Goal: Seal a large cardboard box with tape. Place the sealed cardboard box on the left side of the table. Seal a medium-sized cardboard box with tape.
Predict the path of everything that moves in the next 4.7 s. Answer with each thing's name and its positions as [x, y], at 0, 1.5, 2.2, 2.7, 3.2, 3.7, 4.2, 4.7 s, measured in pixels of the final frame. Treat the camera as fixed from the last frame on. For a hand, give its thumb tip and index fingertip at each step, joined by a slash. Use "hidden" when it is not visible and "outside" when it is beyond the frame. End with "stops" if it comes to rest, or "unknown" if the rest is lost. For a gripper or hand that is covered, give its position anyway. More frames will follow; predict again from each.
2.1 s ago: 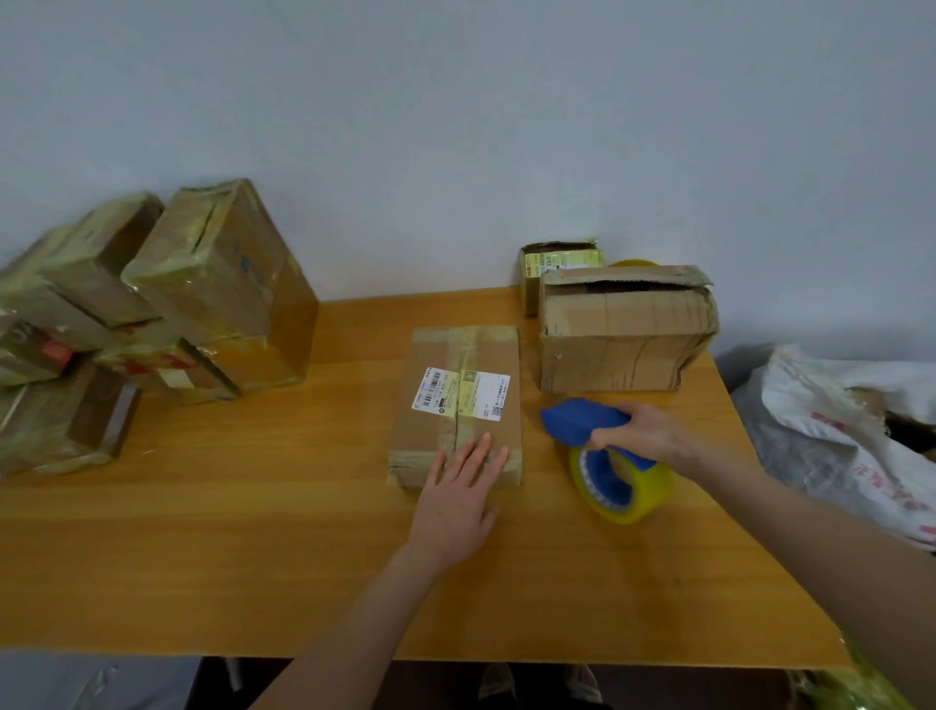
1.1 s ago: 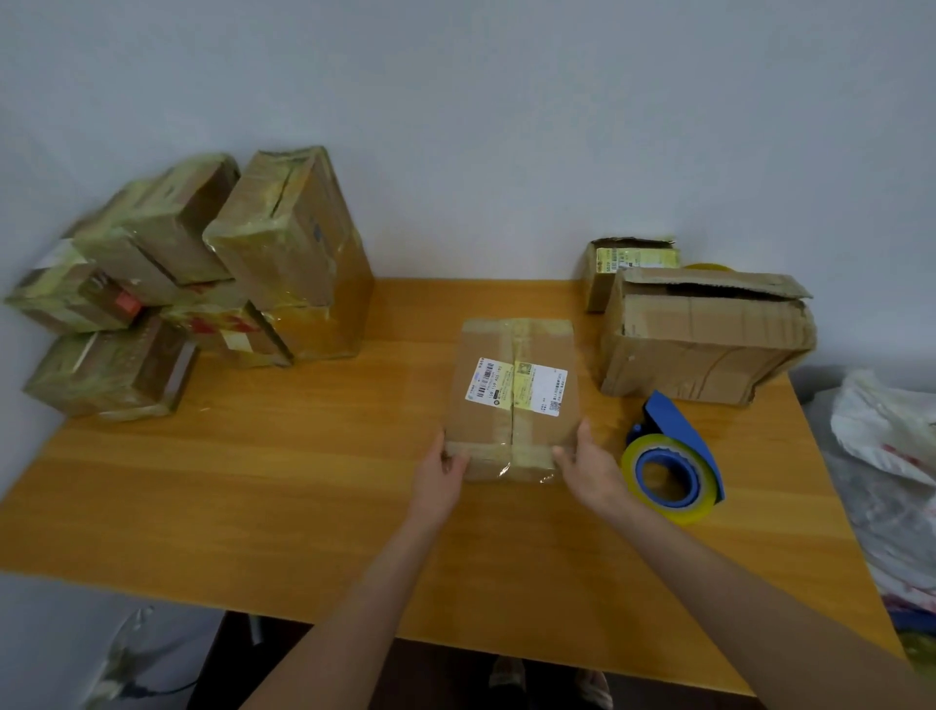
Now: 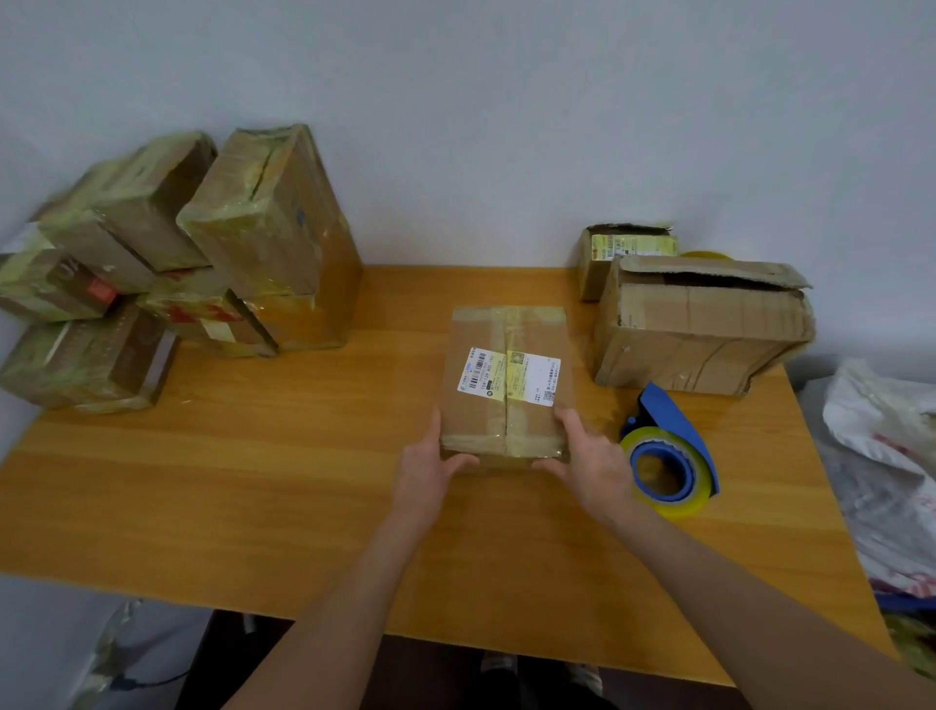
flat cardboard box with white shipping label: [506, 385] [492, 388] [395, 392] [207, 431] [175, 421] [161, 423] stops
worn brown cardboard box with ragged flaps: [699, 325] [699, 325] [699, 325] [699, 325] [699, 325] [699, 325] [699, 325] [632, 330]
left hand: [480, 458]/[432, 404] [420, 425]/[411, 418] [343, 439]/[305, 418] [135, 437]/[110, 437] [103, 409]/[89, 388] [301, 380]/[302, 347] [577, 366]/[563, 333] [635, 311]/[585, 288]
right hand: [532, 459]/[557, 413] [521, 430]/[539, 424] [422, 431]/[461, 405] [205, 461]/[257, 427] [157, 441]/[196, 420] [328, 384]/[364, 354] [616, 363]/[638, 331] [722, 311]/[783, 308]

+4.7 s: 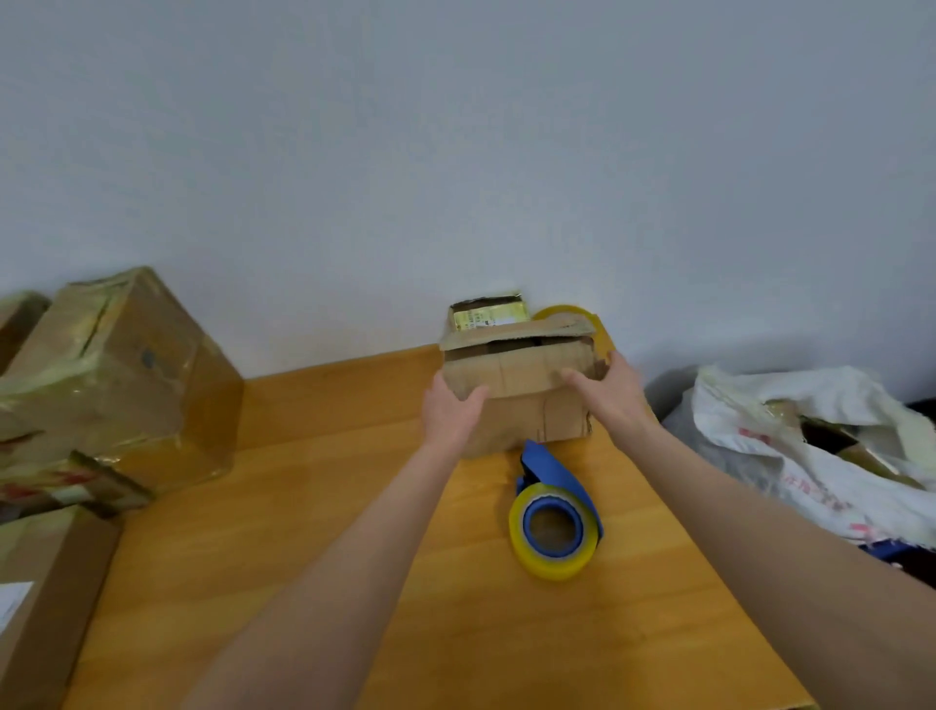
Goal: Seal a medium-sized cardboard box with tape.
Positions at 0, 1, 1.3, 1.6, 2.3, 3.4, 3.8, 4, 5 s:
blue tape dispenser with yellowish tape roll: [554, 517] [554, 517] [555, 519] [554, 519] [554, 391] [492, 454] [479, 457] [507, 452] [525, 455]
worn brown cardboard box with ragged flaps: [519, 384] [428, 499] [425, 501] [425, 505] [480, 502] [470, 537] stops
left hand: [487, 382]/[444, 366] [362, 511]/[330, 474] [366, 511]/[328, 476] [366, 511]/[327, 478] [423, 506]/[383, 466] [404, 438]/[408, 453] [375, 444]/[381, 462] [332, 452]/[337, 476] [355, 517]/[330, 495]
right hand: [559, 366]/[611, 350] [464, 495]/[465, 457] [547, 502]/[580, 478] [572, 525]/[598, 522] [561, 404]/[567, 368] [506, 490]/[485, 420] [483, 483]/[464, 409] [510, 471]/[486, 403] [516, 473]/[501, 408]

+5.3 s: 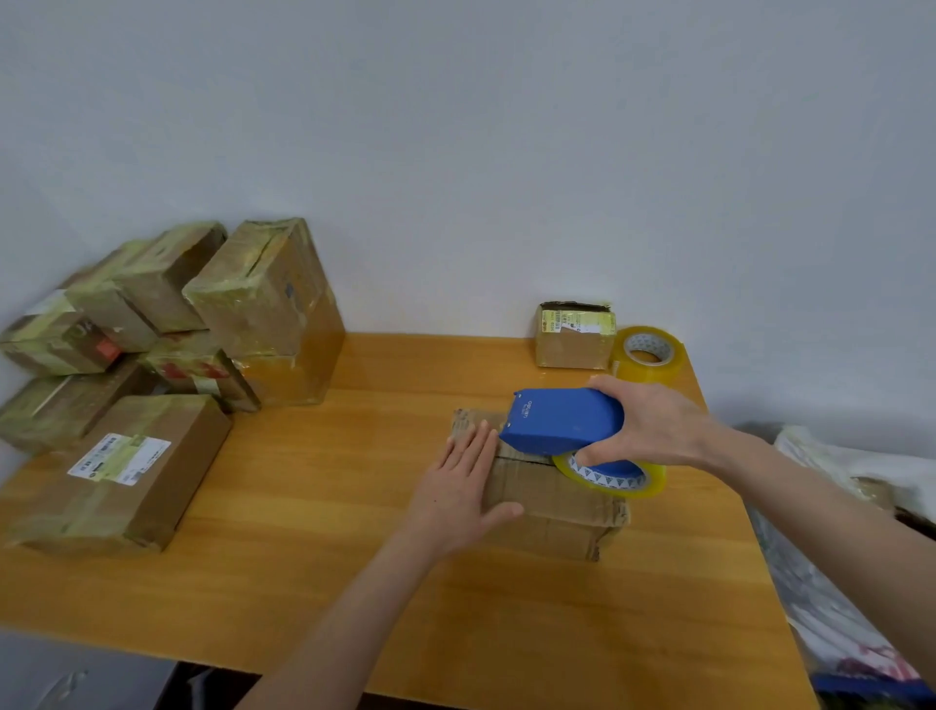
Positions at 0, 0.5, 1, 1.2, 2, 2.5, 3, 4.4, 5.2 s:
blue tape dispenser with yellowish tape roll: [585, 439] [615, 443] [580, 446] [577, 447] [623, 472] [627, 471] [647, 494] [639, 502] [638, 510]
worn brown cardboard box with ragged flaps: [532, 493] [533, 489] [492, 484] [490, 481] [490, 477] [489, 476] [490, 476] [474, 467] [490, 463]
left hand: [526, 502]/[495, 424] [503, 501]/[496, 427] [506, 518]/[483, 420] [529, 512]/[498, 424] [544, 514]/[516, 425] [548, 511]/[526, 431] [546, 512]/[542, 443] [558, 501]/[550, 433] [555, 500]/[553, 435]
right hand: [568, 453]/[571, 393] [606, 454]/[583, 398] [552, 450]/[559, 388] [554, 451]/[553, 388] [608, 481]/[602, 423] [624, 485]/[610, 421] [649, 512]/[630, 447] [639, 523]/[626, 470] [650, 532]/[623, 465]

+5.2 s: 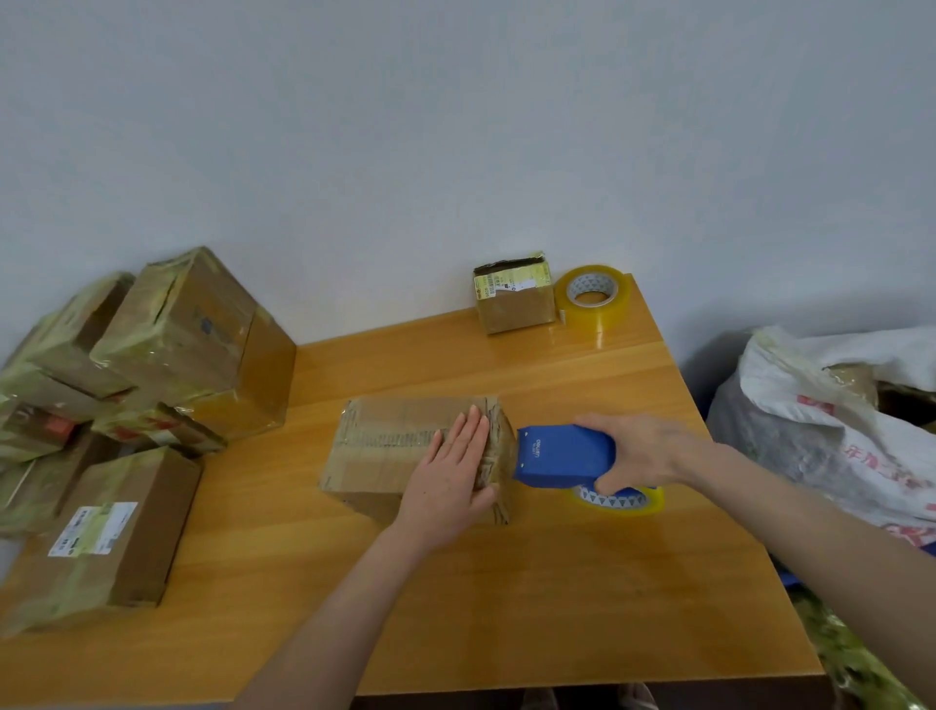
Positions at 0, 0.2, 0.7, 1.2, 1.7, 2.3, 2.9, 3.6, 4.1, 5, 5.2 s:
blue tape dispenser with yellowish tape roll: [585, 466] [572, 463] [588, 451] [549, 397] [543, 380] [576, 360] [543, 385] [525, 425] [526, 418] [499, 453] [556, 445]
worn brown cardboard box with ragged flaps: [418, 458] [417, 458] [417, 461] [428, 459] [413, 451] [454, 420] [446, 425] stops
left hand: [499, 475]/[483, 412] [501, 476]/[484, 412] [508, 478]/[484, 414] [400, 453]/[346, 423] [484, 471]/[450, 414] [469, 466]/[476, 406] [425, 385]/[428, 375] [452, 382]/[476, 400] [415, 382]/[461, 406] [411, 431]/[412, 445] [360, 432]/[363, 447]
right hand: [597, 486]/[566, 422] [578, 480]/[551, 420] [570, 451]/[570, 428] [537, 395]/[551, 369] [531, 386]/[546, 345] [584, 387]/[573, 336] [558, 420]/[540, 356] [542, 464]/[515, 397] [541, 456]/[520, 390] [518, 491]/[474, 406] [574, 478]/[526, 411]

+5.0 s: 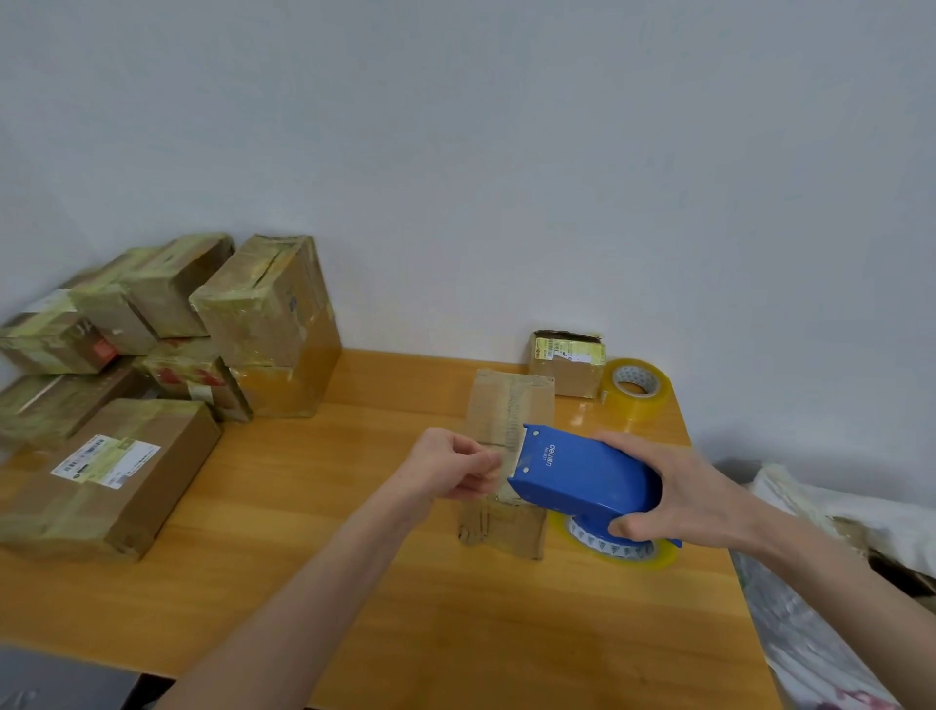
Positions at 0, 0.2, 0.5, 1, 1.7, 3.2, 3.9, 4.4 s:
blue tape dispenser with yellowish tape roll: [597, 492] [640, 501] [653, 516] [637, 512] [612, 523] [648, 553] [614, 548] [645, 543]
left hand: [495, 453]/[492, 466] [446, 441]/[443, 456] [441, 455]/[438, 469] [429, 467]/[427, 477] [434, 482]/[425, 464] [511, 540]/[534, 467] [512, 535]/[537, 466] [519, 537]/[536, 461]
right hand: [612, 529]/[577, 446] [649, 535]/[622, 463] [672, 544]/[643, 481] [645, 541]/[620, 471] [623, 556]/[604, 490] [646, 578]/[629, 514] [587, 550]/[588, 521] [622, 521]/[639, 514]

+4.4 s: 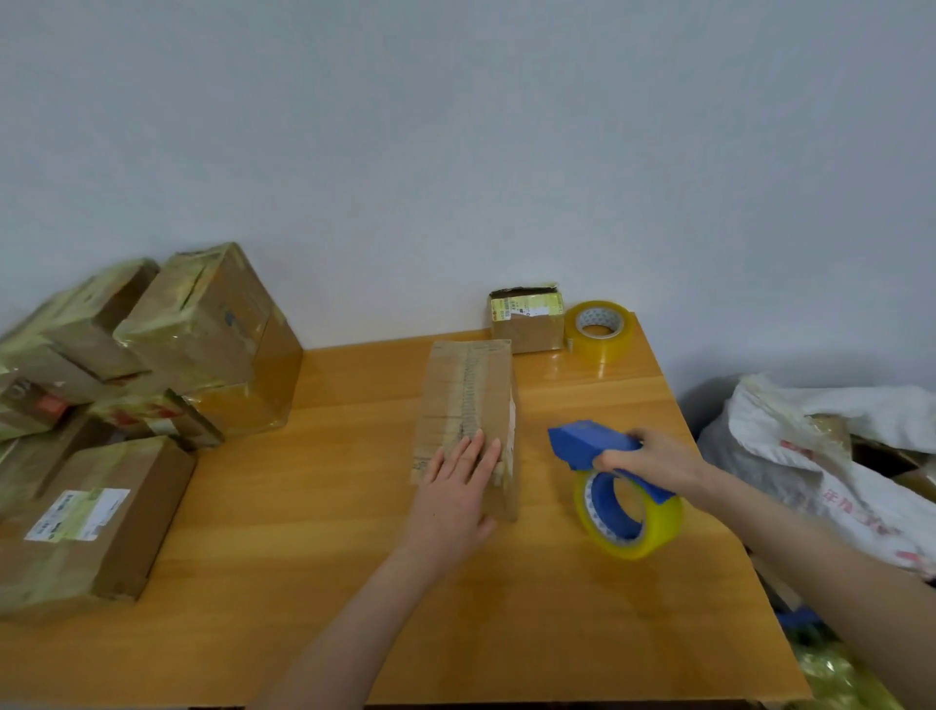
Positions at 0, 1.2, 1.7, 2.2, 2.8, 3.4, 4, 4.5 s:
left hand: [495, 505]/[496, 429] [433, 453]/[416, 436] [427, 474]/[413, 468] [464, 474]/[419, 453] [439, 454]/[432, 450] [428, 448]/[469, 417] [462, 437]/[444, 403] [485, 464]/[492, 419]
right hand: [590, 470]/[610, 459] [475, 450]/[505, 424] [492, 468]/[515, 428] [462, 472]/[504, 427] [483, 453]/[493, 421] [503, 432]/[504, 405] [506, 422]/[517, 411] [628, 501]/[657, 508]

